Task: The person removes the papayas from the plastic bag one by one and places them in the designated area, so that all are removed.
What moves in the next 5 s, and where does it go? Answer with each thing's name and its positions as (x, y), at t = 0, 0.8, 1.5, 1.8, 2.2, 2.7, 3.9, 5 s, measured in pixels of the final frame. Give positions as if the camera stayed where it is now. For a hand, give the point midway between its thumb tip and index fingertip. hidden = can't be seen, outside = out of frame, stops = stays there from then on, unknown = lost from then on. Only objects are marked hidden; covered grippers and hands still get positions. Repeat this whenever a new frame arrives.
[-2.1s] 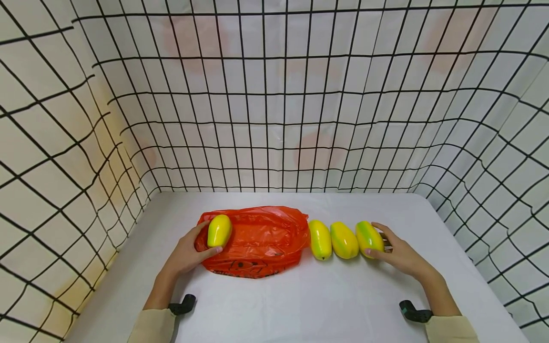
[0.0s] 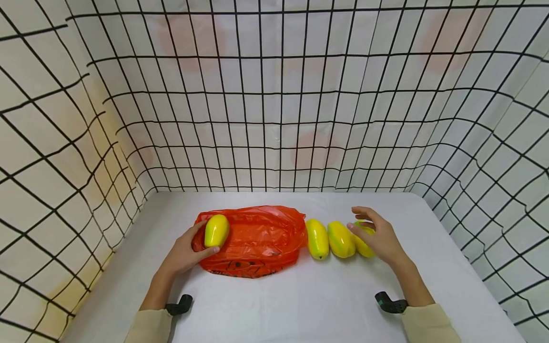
right hand: (353, 217) (320, 215) (301, 216) (295, 214) (285, 213) (271, 215) (237, 226) (218, 226)

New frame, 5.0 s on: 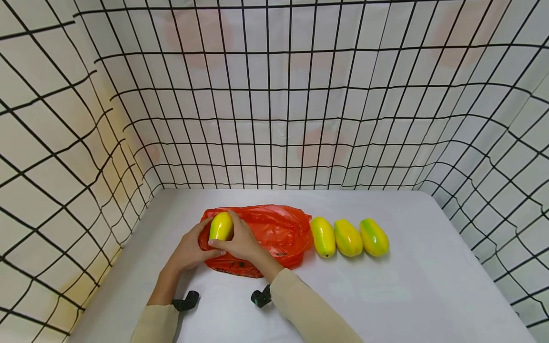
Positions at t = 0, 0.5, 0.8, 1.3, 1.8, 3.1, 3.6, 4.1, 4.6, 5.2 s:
yellow papaya: (221, 228) (221, 228) (223, 229) (232, 227) (249, 222) (299, 213) (326, 208) (348, 209) (372, 210) (394, 215)
right hand: (224, 223) (224, 225) (225, 225) (234, 224) (251, 220) (303, 211) (331, 207) (352, 208) (377, 208) (400, 212)

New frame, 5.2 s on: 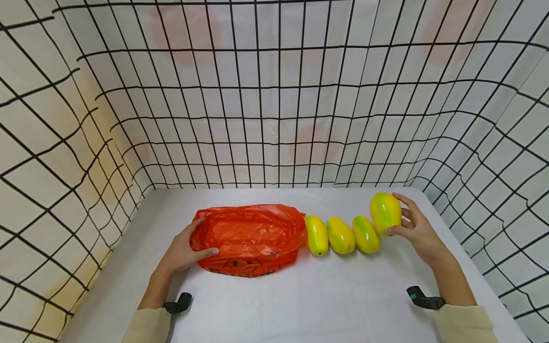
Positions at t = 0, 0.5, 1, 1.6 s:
yellow papaya: (386, 212) (392, 222) (392, 228) (389, 234)
right hand: (392, 209) (398, 216) (396, 222) (392, 229)

